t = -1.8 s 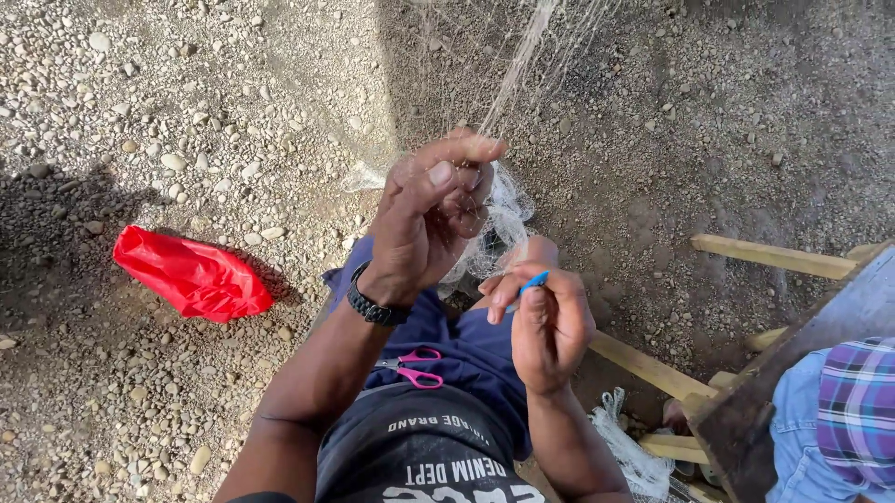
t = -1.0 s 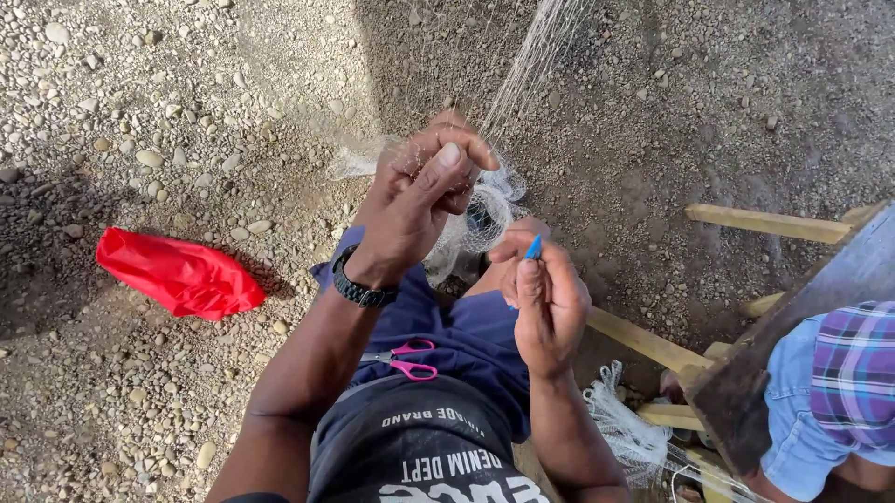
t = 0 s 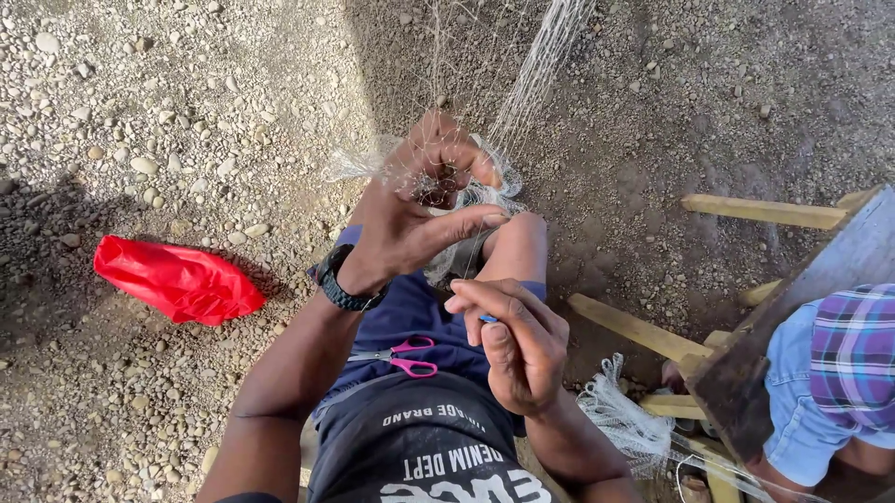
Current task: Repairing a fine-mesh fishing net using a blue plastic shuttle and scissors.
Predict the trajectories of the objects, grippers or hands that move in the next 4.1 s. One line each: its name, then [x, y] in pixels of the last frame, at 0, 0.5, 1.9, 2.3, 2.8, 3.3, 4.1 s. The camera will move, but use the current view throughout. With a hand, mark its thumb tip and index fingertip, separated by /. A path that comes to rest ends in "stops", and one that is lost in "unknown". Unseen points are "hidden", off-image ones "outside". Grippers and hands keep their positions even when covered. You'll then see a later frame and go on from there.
white fine-mesh fishing net: [496, 161] [489, 168] [481, 165] [476, 166] [469, 174] [477, 173] [484, 171]
blue plastic netting shuttle: [489, 320] [525, 287] [520, 288] [513, 290] [530, 282] stops
left hand: [511, 212]/[498, 175] [482, 168]/[480, 148] [452, 164]/[465, 151] [441, 161]/[459, 156] [435, 160]/[460, 154] [432, 160]/[460, 155] [451, 177]/[469, 163]
right hand: [495, 323]/[457, 284] [530, 297]/[487, 266] [503, 271]/[490, 264] [496, 273]/[486, 264] [512, 269]/[502, 255] [517, 280]/[503, 258] [532, 290]/[499, 257]

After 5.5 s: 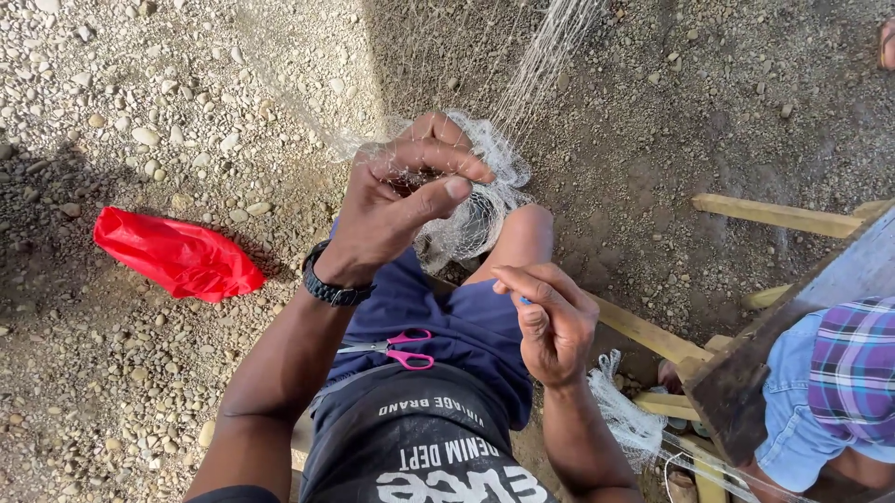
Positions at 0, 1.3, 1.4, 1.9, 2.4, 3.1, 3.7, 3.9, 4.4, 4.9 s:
white fine-mesh fishing net: [495, 156] [534, 150] [530, 143] [503, 138] [496, 142] [508, 139] [488, 140] [490, 141] [497, 140] [499, 140]
blue plastic netting shuttle: [526, 300] [654, 168] [598, 178] [521, 273] [573, 220] [599, 106] [552, 228] [595, 231] [561, 279] [545, 283]
left hand: [472, 186]/[485, 164] [508, 185]/[508, 180] [511, 180]/[510, 175] [486, 121]/[494, 103] [482, 119]/[484, 96] [489, 132]/[504, 122] [455, 122]/[473, 117] [465, 135]/[471, 120] [488, 145]/[476, 125] [476, 143]/[477, 126]
right hand: [530, 306]/[499, 267] [675, 161]/[673, 135] [617, 169]/[618, 155] [526, 287]/[496, 266] [552, 224]/[514, 201] [539, 98]/[522, 106] [507, 204]/[497, 183] [544, 194]/[527, 186] [522, 240]/[506, 232] [512, 248]/[495, 233]

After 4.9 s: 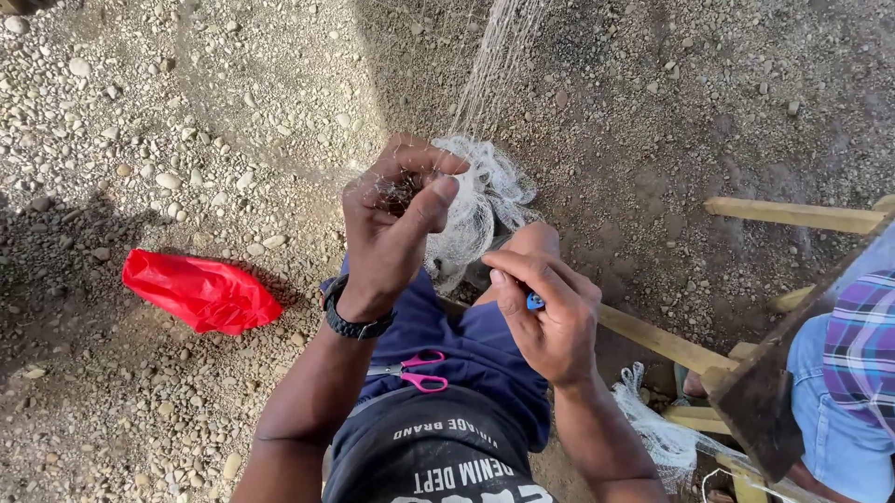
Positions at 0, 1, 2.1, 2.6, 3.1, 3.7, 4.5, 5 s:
white fine-mesh fishing net: [478, 170] [460, 178] [477, 185] [478, 182] [461, 189] [482, 182] [462, 188] [466, 194]
blue plastic netting shuttle: [534, 302] [514, 298] [517, 307] [534, 328] [504, 317] [493, 322] [502, 318] [500, 362]
left hand: [456, 175]/[457, 159] [442, 166]/[441, 148] [456, 182]/[469, 186] [473, 216]/[473, 189] [443, 204]/[449, 190] [474, 206]/[477, 196] [440, 199]/[449, 184] [456, 237]/[453, 220]
right hand: [500, 270]/[483, 257] [484, 265]/[467, 248] [492, 277]/[471, 263] [504, 314]/[480, 277] [498, 332]/[474, 269] [477, 298]/[460, 275] [487, 291]/[469, 270] [478, 329]/[457, 305]

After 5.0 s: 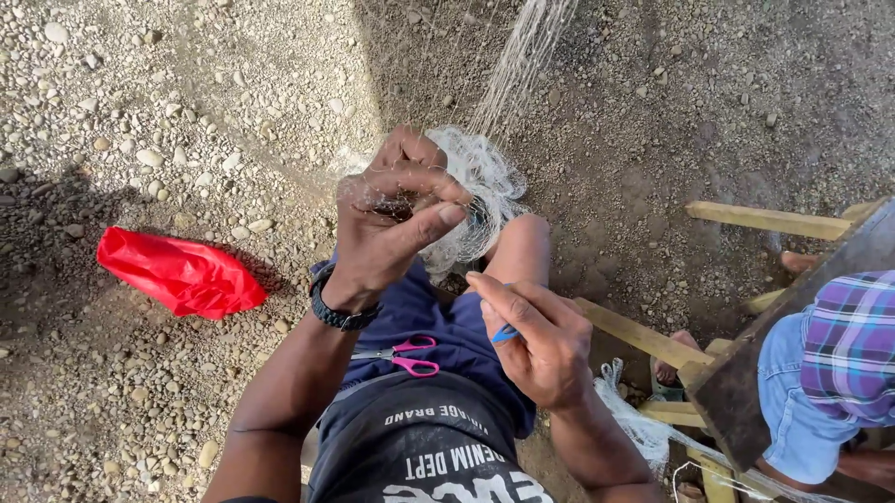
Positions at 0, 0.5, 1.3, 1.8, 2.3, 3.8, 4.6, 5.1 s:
white fine-mesh fishing net: [478, 165] [481, 173] [484, 144] [479, 127] [480, 121] [480, 132] [499, 139] [496, 155]
blue plastic netting shuttle: [505, 334] [428, 376] [560, 135] [508, 148] [598, 288] [603, 69] [730, 274] [511, 303]
left hand: [466, 208]/[464, 191] [393, 287]/[481, 235] [486, 191]/[480, 190] [495, 177]/[487, 169] [492, 151]/[488, 135] [485, 158]/[476, 147] [497, 175]/[493, 168] [508, 214]/[499, 220]
right hand: [483, 302]/[464, 276] [424, 409]/[424, 306] [541, 142]/[536, 127] [540, 195]/[541, 148] [581, 304]/[618, 328] [533, 141]/[512, 137] [778, 314]/[732, 261] [508, 251]/[487, 231]

